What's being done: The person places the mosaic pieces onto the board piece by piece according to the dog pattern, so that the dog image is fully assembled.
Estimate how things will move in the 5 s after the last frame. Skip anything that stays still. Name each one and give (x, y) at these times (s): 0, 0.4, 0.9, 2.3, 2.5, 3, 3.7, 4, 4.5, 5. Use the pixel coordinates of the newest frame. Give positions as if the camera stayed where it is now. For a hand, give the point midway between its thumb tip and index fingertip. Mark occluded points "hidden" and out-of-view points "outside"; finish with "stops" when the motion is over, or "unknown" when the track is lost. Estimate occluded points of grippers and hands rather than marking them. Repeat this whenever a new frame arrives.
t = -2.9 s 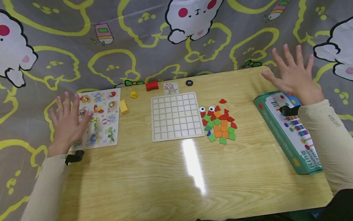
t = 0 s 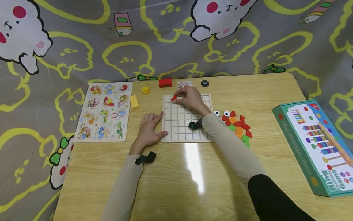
orange square tile: hidden hidden hidden (233, 122) (232, 114) (189, 95) (180, 99) stops
right hand: (179, 98) (179, 99) (194, 95) (239, 121) (236, 112) (195, 96) (183, 99) (179, 99) (198, 96) (239, 111)

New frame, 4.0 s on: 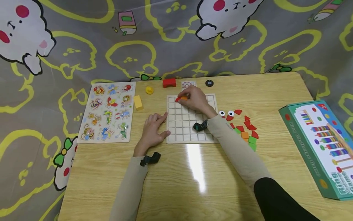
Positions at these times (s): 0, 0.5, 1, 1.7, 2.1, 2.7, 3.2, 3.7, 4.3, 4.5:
red quarter-circle tile: (238, 112) (238, 112) (239, 112) (237, 113) (228, 99) (193, 97) stops
right hand: (184, 99) (203, 96) (244, 112) (242, 113) (233, 100) (198, 98) (196, 99) (198, 98) (230, 110) (228, 114)

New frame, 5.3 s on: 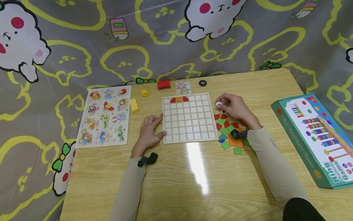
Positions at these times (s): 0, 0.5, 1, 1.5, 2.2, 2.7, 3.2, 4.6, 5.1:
red quarter-circle tile: (217, 117) (217, 117) (217, 114) (205, 101) (178, 96) (167, 106) (167, 106) (170, 106) (170, 106)
right hand: (222, 104) (221, 112) (223, 115) (210, 101) (183, 97) (172, 105) (172, 106) (225, 117) (225, 121)

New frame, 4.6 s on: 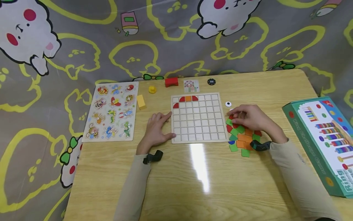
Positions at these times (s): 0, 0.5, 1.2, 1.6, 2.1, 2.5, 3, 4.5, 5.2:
green square tile: (229, 122) (229, 122) (233, 121) (213, 108) (183, 107) (178, 109) stops
red quarter-circle tile: (232, 117) (232, 117) (232, 117) (232, 117) (232, 117) (232, 117) (232, 117) (230, 114) (187, 105)
right hand: (234, 118) (234, 122) (237, 120) (218, 110) (189, 108) (183, 110) (186, 109) (236, 115) (194, 104)

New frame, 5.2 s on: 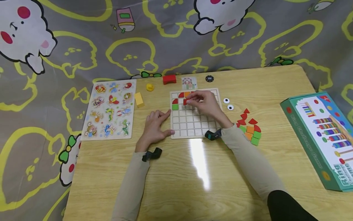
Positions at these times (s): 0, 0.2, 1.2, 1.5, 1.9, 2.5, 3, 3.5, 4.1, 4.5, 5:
red quarter-circle tile: (185, 102) (178, 107) (175, 113) stops
white eye tile: (231, 107) (231, 107) (231, 107) (231, 107) (231, 107) (229, 107) (228, 108) (206, 95) (182, 100) stops
right hand: (192, 101) (185, 105) (182, 112) (201, 106) (237, 105) (234, 109) (231, 109) (211, 96) (186, 100) stops

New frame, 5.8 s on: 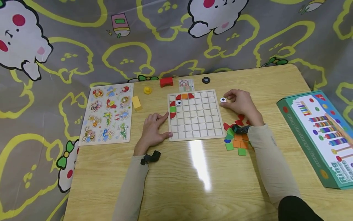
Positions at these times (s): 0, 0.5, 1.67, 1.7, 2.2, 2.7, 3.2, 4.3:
white eye tile: (223, 100) (224, 100) (192, 100) stops
right hand: (228, 100) (229, 99) (197, 100) (197, 101) (196, 101) (207, 97) (248, 104) (247, 109)

